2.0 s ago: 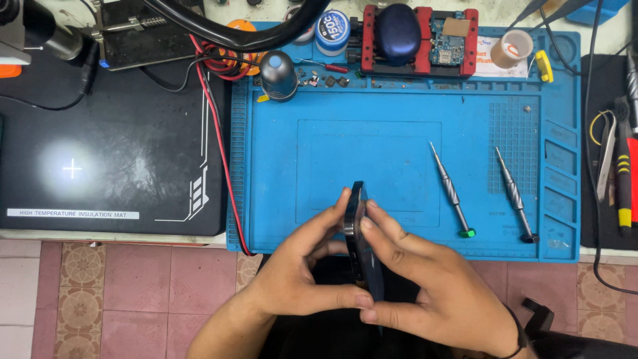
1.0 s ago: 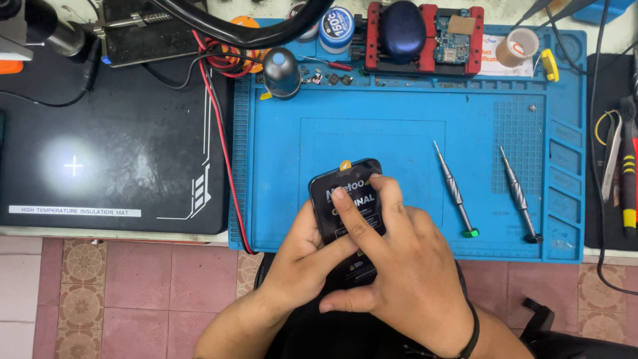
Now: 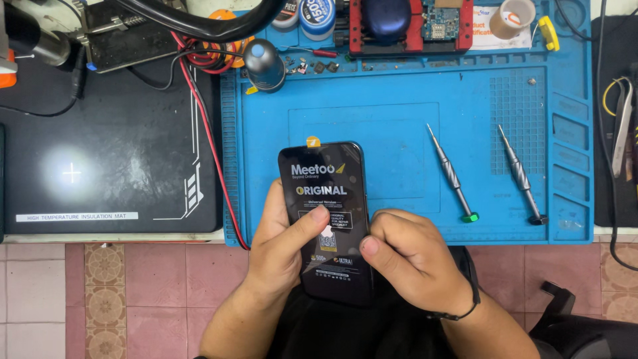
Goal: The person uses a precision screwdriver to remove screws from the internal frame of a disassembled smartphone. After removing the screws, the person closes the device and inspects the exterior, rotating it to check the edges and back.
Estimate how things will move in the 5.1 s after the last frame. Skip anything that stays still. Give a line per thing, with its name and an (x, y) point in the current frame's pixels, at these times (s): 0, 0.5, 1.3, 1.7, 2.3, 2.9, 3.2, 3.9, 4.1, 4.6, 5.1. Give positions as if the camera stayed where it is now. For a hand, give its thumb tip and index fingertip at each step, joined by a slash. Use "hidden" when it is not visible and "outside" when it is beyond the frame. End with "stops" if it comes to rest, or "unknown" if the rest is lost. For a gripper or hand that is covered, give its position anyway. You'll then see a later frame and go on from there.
black smartphone: (328, 222) (337, 240) (340, 248) (331, 228) (307, 184) (318, 177) (360, 181) (390, 209) (392, 212) (400, 214) (400, 208)
left hand: (320, 210)/(317, 180) (329, 224)/(330, 190) (333, 235)/(339, 202) (324, 209)/(324, 183) (287, 160)/(288, 142) (291, 170)/(268, 138) (316, 201)/(303, 163) (357, 215)/(362, 182) (364, 216)/(373, 171) (374, 213)/(377, 161) (382, 218)/(379, 168)
right hand: (363, 245)/(383, 256) (372, 234)/(388, 250) (378, 226)/(394, 245) (379, 230)/(384, 247) (367, 257)/(375, 267) (386, 225)/(371, 205) (453, 184)/(442, 177) (415, 241)/(431, 226) (417, 251)/(449, 240) (422, 224)/(479, 235) (435, 247)/(487, 248)

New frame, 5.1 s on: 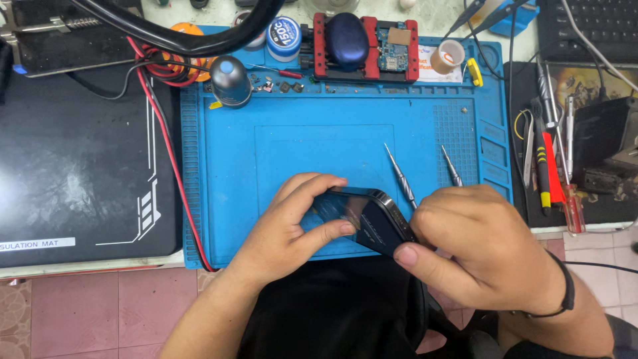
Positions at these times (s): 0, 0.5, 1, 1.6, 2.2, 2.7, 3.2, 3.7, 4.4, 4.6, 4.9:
black smartphone: (364, 219) (363, 218) (355, 196) (338, 232) (332, 228) (335, 223) (317, 207) (336, 229) (344, 237) (344, 218) (346, 211)
left hand: (346, 231)/(341, 182) (347, 230)/(341, 178) (338, 219)/(336, 174) (328, 249)/(325, 181) (328, 246)/(321, 179) (332, 244)/(322, 178) (318, 226)/(298, 164) (312, 253)/(318, 187) (323, 255)/(346, 202) (328, 234)/(325, 161) (284, 169)/(277, 142)
right hand: (399, 254)/(442, 250) (405, 254)/(450, 257) (392, 229)/(401, 206) (374, 221)/(391, 244) (362, 230)/(379, 248) (370, 213)/(388, 234) (343, 246)/(366, 261) (394, 263)/(406, 255) (375, 268)/(399, 242) (372, 237)/(386, 225) (385, 259)/(393, 243)

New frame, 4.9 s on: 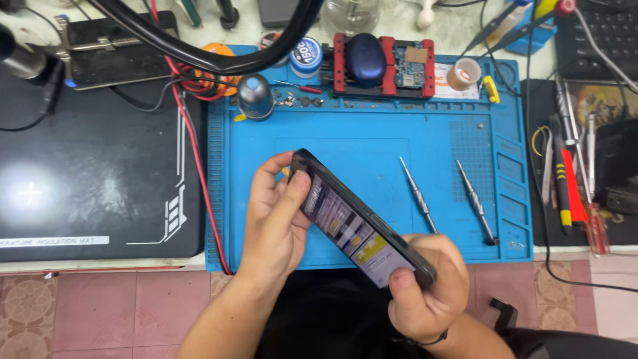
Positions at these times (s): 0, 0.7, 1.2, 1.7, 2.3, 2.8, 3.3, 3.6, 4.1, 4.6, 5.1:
black smartphone: (359, 221) (330, 285) (342, 289) (340, 285) (325, 277) (319, 276) (319, 270) (312, 261) (307, 244) (297, 229) (322, 206)
left hand: (300, 178)/(294, 152) (338, 283)/(330, 242) (353, 310)/(349, 271) (349, 298)/(342, 266) (332, 248)/(310, 209) (326, 246)/(303, 208) (329, 237)/(305, 202) (315, 219)/(290, 189) (303, 200)/(279, 175) (283, 176)/(264, 160) (275, 166)/(260, 158)
right hand: (397, 271)/(405, 255) (374, 301)/(380, 282) (378, 307)/(395, 294) (367, 308)/(394, 290) (350, 280)/(379, 289) (349, 283)/(372, 289) (350, 269)/(373, 275) (345, 280)/(362, 288) (345, 283)/(362, 291) (352, 292)/(374, 300) (393, 248)/(394, 243)

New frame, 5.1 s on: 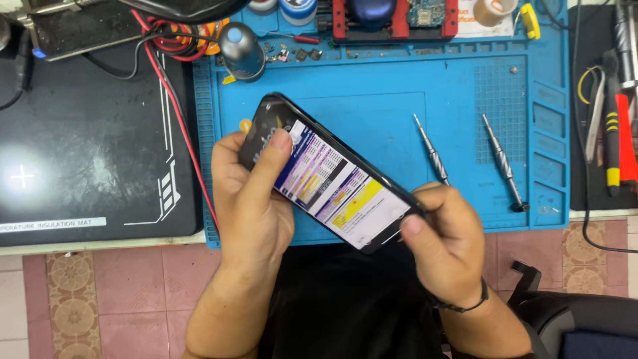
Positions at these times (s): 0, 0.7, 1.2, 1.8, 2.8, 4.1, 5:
black smartphone: (329, 177) (378, 207) (377, 221) (388, 227) (387, 214) (345, 175) (400, 239)
left hand: (274, 135)/(258, 127) (347, 199)/(311, 136) (373, 211)/(382, 184) (385, 215)/(401, 201) (391, 209)/(399, 171) (322, 164)/(309, 133) (396, 262)/(393, 226)
right hand: (408, 218)/(409, 212) (416, 237)/(446, 225) (387, 248)/(407, 231) (393, 238)/(416, 240) (395, 255)/(437, 237) (384, 211)/(378, 186) (421, 244)/(452, 218)

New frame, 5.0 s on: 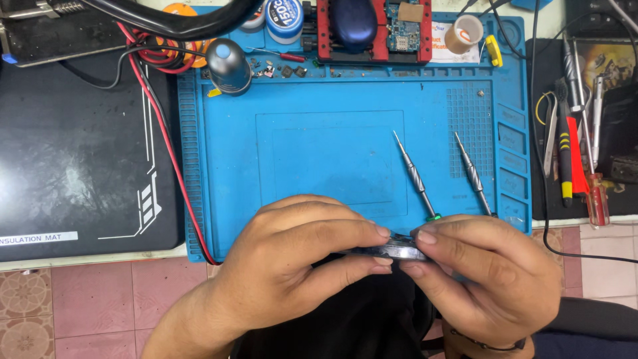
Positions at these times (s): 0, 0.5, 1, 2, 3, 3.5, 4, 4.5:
black smartphone: (384, 249) (391, 253) (380, 252) (384, 241) (327, 221) (328, 218) (339, 229) (340, 202)
left hand: (380, 272)/(378, 237) (381, 274)/(380, 243) (375, 271)/(372, 235) (353, 250)/(359, 213) (316, 210)/(313, 160) (324, 225)/(304, 155) (335, 244)/(312, 173) (328, 211)/(314, 156)
right hand: (403, 254)/(431, 228) (401, 260)/(434, 240) (393, 264)/(431, 244) (404, 250)/(439, 232) (331, 216)/(370, 240) (356, 233)/(398, 201) (376, 255)/(406, 238) (368, 215)/(396, 190)

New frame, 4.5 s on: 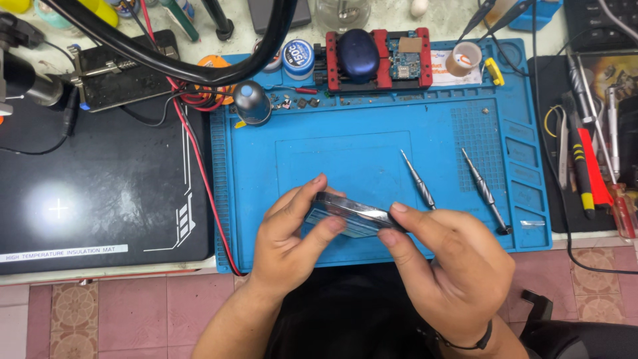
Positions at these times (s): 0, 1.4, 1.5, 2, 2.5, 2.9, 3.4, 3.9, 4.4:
black smartphone: (353, 216) (357, 229) (358, 230) (356, 231) (359, 223) (366, 207) (352, 212) (353, 228) (339, 217)
left hand: (343, 225)/(328, 174) (334, 236)/(323, 201) (334, 237)/(324, 204) (332, 236)/(324, 209) (320, 222)/(327, 198) (338, 220)/(337, 186) (340, 234)/(332, 190) (348, 254)/(338, 202) (332, 238)/(318, 181)
right hand: (380, 228)/(403, 203) (374, 242)/(401, 218) (375, 243)/(400, 218) (375, 245)/(393, 219) (382, 238)/(401, 217) (410, 202)/(421, 178) (361, 235)/(350, 169) (369, 244)/(339, 175) (355, 225)/(335, 172)

